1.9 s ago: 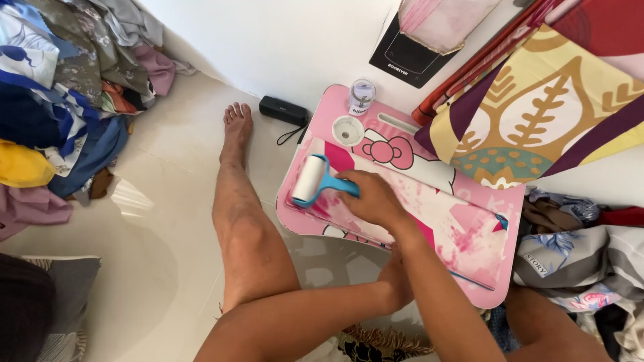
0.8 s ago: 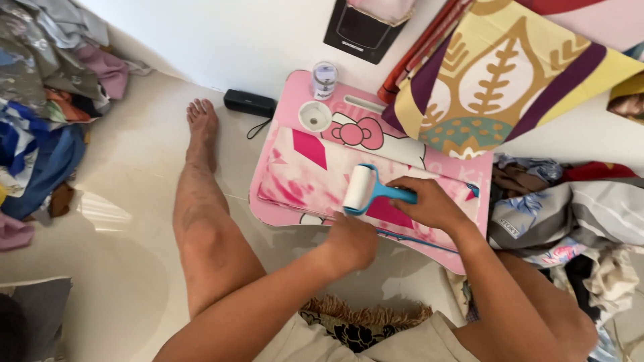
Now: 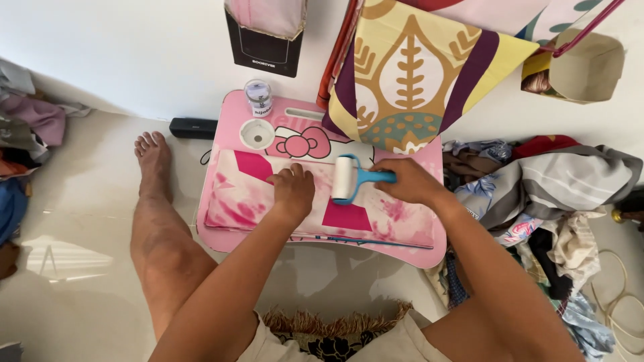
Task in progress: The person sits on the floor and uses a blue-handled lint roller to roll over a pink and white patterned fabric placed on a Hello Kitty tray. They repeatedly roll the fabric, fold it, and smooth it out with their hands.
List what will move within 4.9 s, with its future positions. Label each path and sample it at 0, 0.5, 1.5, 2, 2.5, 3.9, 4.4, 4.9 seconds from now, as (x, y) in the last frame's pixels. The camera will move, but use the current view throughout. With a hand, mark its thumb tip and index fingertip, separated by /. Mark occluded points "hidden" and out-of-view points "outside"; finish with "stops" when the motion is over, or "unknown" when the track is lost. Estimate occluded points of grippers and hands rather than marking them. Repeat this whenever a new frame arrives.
blue-handled lint roller: (355, 178) (419, 190) (403, 192) (425, 191) (421, 210) (307, 170) (432, 191) (395, 206)
left hand: (299, 190)/(300, 179) (288, 209)/(295, 179) (295, 211)/(290, 183) (293, 214)/(287, 179) (295, 212)/(289, 177) (351, 273)/(364, 240) (341, 268)/(362, 241) (337, 266)/(357, 243)
right hand: (378, 187)/(372, 173) (441, 202)/(437, 188) (427, 203)/(426, 190) (444, 202)/(446, 193) (440, 219)/(439, 209) (328, 179)/(326, 166) (454, 202)/(455, 193) (415, 218)/(413, 205)

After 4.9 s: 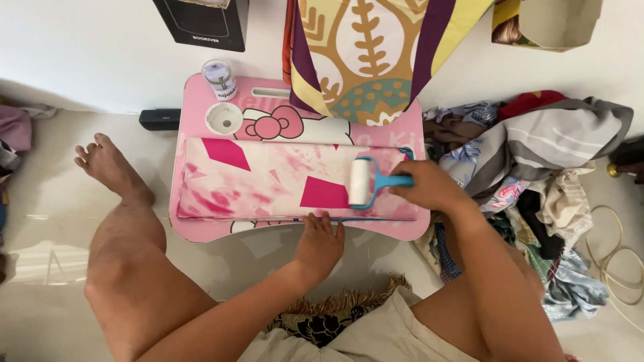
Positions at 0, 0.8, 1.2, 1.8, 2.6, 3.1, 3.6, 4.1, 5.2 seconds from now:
blue-handled lint roller: (373, 182) (371, 182) (304, 184) (214, 170) (343, 155) (406, 163) (363, 187) (421, 182) (420, 179)
left hand: (318, 250)/(338, 224) (343, 248)/(350, 234) (356, 257)/(359, 235) (326, 239)/(330, 238) (240, 174)/(243, 165) (234, 183)/(239, 163) (234, 184)/(235, 162) (231, 187)/(232, 163) (228, 187)/(230, 164)
right hand: (395, 194)/(393, 179) (393, 191)/(392, 178) (328, 191)/(325, 179) (238, 179)/(236, 163) (365, 163)/(364, 151) (427, 173)/(426, 160) (391, 196)/(383, 182) (453, 190)/(447, 177) (446, 188)/(444, 173)

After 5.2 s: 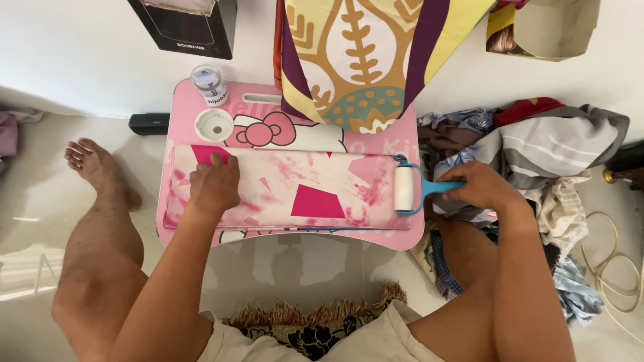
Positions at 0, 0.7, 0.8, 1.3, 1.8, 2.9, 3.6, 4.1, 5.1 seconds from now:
blue-handled lint roller: (418, 188) (383, 174) (370, 175) (259, 169) (253, 181) (319, 182) (429, 189) (418, 180) (427, 199)
left hand: (224, 193)/(227, 169) (327, 257)/(332, 228) (330, 259)/(336, 230) (337, 266)/(341, 237) (332, 268)/(335, 238) (336, 288)/(340, 253) (316, 258)/(327, 236) (314, 264)/(328, 234) (313, 261)/(322, 237)
right hand: (443, 197)/(442, 183) (411, 186)/(405, 170) (396, 184)/(390, 169) (272, 178)/(266, 163) (263, 192)/(256, 176) (331, 196)/(326, 183) (453, 203)/(451, 190) (446, 191)/(441, 177) (466, 215)/(459, 197)

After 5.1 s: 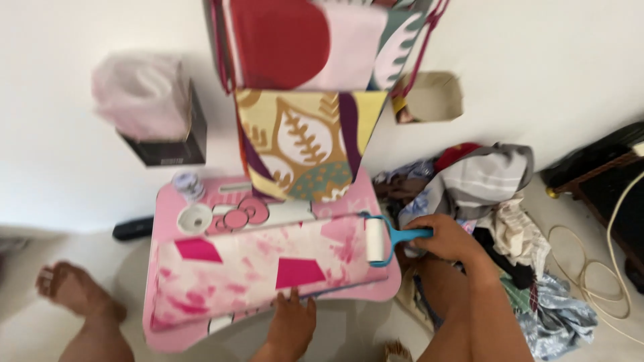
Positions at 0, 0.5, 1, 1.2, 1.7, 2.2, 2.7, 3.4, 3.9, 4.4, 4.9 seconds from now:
blue-handled lint roller: (388, 238) (437, 111) (430, 126) (437, 120) stops
right hand: (417, 243)/(408, 229) (451, 141)/(463, 133) (439, 152)/(451, 147) (462, 161)/(482, 149) (367, 286)/(364, 258) (363, 297)/(365, 273) (366, 295)/(369, 288) (381, 289)/(380, 286) (390, 267)/(388, 260) (392, 257)/(393, 252) (387, 219)/(387, 210)

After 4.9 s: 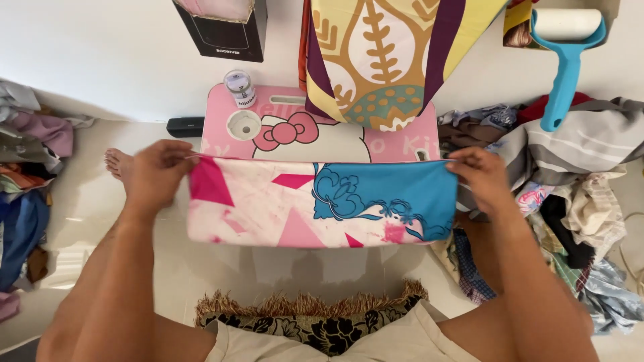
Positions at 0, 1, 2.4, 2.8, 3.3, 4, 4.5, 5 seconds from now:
blue-handled lint roller: (567, 47) (567, 47) (583, 59) (413, 199) (396, 158) (356, 164) (343, 181) (332, 206)
folded pink, white and blue patterned fabric: (320, 203) (313, 177) (314, 186) stops
left hand: (193, 164)/(189, 150) (250, 176)/(238, 151) (277, 195)/(265, 158) (273, 167)/(257, 135) (264, 159)/(246, 128) (260, 165)/(244, 132) (258, 165)/(242, 134) (240, 190)/(220, 142)
right hand: (450, 167)/(453, 157) (382, 170)/(393, 147) (568, 106)/(606, 83) (425, 224)/(429, 204) (406, 175)/(408, 158) (362, 186)/(365, 169) (347, 205)/(352, 191) (334, 229)/(339, 212)

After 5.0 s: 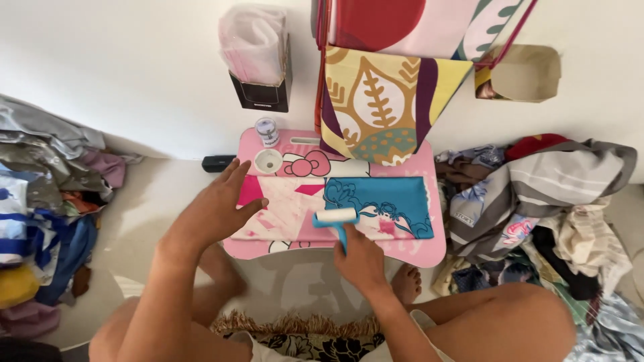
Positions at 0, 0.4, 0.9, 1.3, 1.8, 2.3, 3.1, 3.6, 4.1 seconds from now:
blue-handled lint roller: (337, 222) (327, 186) (298, 199) (279, 222) (263, 213) (261, 186) (411, 201) (324, 187) (415, 182)
left hand: (263, 202)/(247, 164) (248, 179)/(231, 141) (229, 164)/(214, 139) (226, 164)/(210, 139) (225, 167)/(210, 144) (237, 186)/(232, 178) (264, 225)/(263, 219) (264, 207)/(262, 195) (261, 203)/(259, 193)
right hand: (339, 242)/(343, 228) (327, 208)/(332, 196) (295, 222)/(301, 207) (276, 241)/(284, 229) (258, 234)/(267, 222) (272, 200)/(271, 184) (434, 204)/(426, 194) (346, 186)/(336, 177) (437, 187)/(431, 174)

